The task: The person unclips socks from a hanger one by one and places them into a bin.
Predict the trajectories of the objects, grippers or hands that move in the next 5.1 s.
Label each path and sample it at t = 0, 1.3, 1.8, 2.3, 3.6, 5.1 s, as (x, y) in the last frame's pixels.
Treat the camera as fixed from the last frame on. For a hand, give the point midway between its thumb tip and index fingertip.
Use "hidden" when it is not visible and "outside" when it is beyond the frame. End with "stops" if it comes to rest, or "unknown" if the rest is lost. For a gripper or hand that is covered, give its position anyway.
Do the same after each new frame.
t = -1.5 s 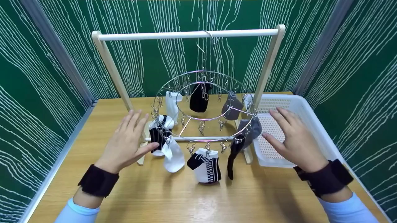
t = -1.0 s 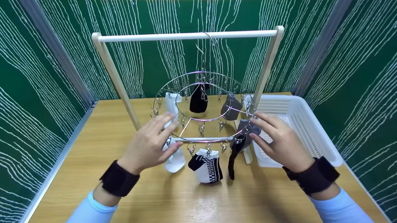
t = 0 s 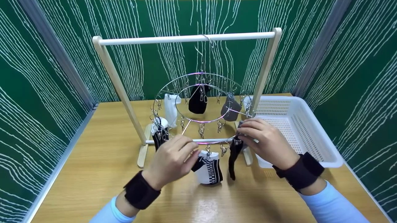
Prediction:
white sock with black checkered pattern: (208, 168) (208, 168) (208, 167) (208, 166) (210, 166) (216, 174)
left hand: (207, 148) (217, 149) (215, 151) (215, 150) (217, 150) (212, 151)
right hand: (246, 133) (246, 133) (245, 139) (234, 161) (217, 166) (230, 177)

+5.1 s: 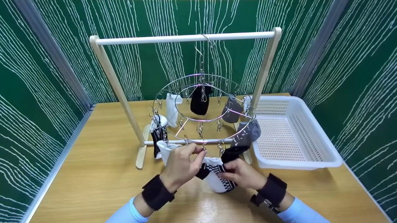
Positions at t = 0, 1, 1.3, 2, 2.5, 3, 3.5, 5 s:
white sock with black checkered pattern: (216, 175) (247, 166) (263, 148) (279, 124) (279, 118) (270, 125) (268, 132) (274, 149)
right hand: (230, 177) (255, 161) (271, 142) (289, 119) (287, 114) (277, 120) (275, 129) (281, 127)

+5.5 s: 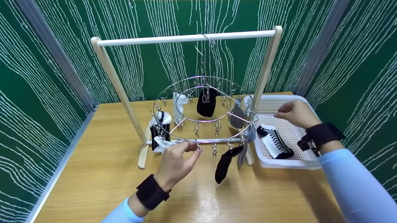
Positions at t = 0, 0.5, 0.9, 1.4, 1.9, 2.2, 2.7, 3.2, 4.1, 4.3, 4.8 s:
black ankle sock: (226, 164) (226, 164) (226, 164) (226, 164) (226, 164) (226, 164) (226, 164) (226, 164) (206, 166) stops
left hand: (208, 148) (206, 148) (206, 148) (204, 149) (204, 149) (205, 143) (216, 154) (217, 148) stops
right hand: (284, 113) (276, 113) (263, 122) (249, 130) (247, 131) (244, 133) (240, 134) (236, 134) (241, 136) (243, 141) (234, 157)

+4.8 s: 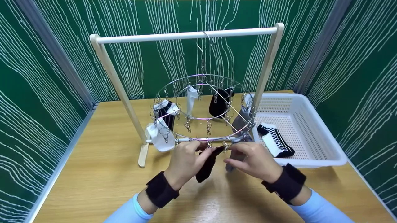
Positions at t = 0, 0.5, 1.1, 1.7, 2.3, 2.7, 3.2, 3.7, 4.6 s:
black ankle sock: (207, 165) (207, 165) (207, 163) (207, 168) (212, 172) (217, 175) (224, 176) (242, 163) (274, 126)
left hand: (219, 147) (219, 147) (217, 146) (215, 147) (213, 146) (213, 145) (213, 145) (211, 145) (209, 145)
right hand: (235, 156) (223, 157) (218, 158) (218, 160) (224, 165) (228, 169) (236, 171) (254, 159) (286, 122)

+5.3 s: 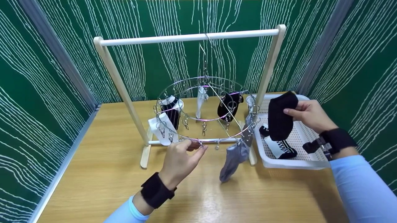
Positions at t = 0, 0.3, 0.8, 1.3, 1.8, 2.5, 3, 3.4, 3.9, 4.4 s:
black ankle sock: (281, 116) (280, 117) (276, 130) (275, 137) (275, 138) (279, 144) stops
right hand: (290, 111) (288, 112) (283, 125) (283, 133) (286, 135) (283, 122) (278, 103) (276, 108) (257, 122) (254, 126)

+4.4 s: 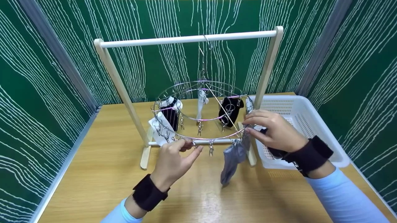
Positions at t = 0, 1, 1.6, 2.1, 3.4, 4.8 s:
left hand: (205, 146) (215, 141) (206, 142) (198, 137) (214, 150) (220, 148)
right hand: (252, 127) (249, 129) (244, 133) (244, 132) (241, 134) (246, 133)

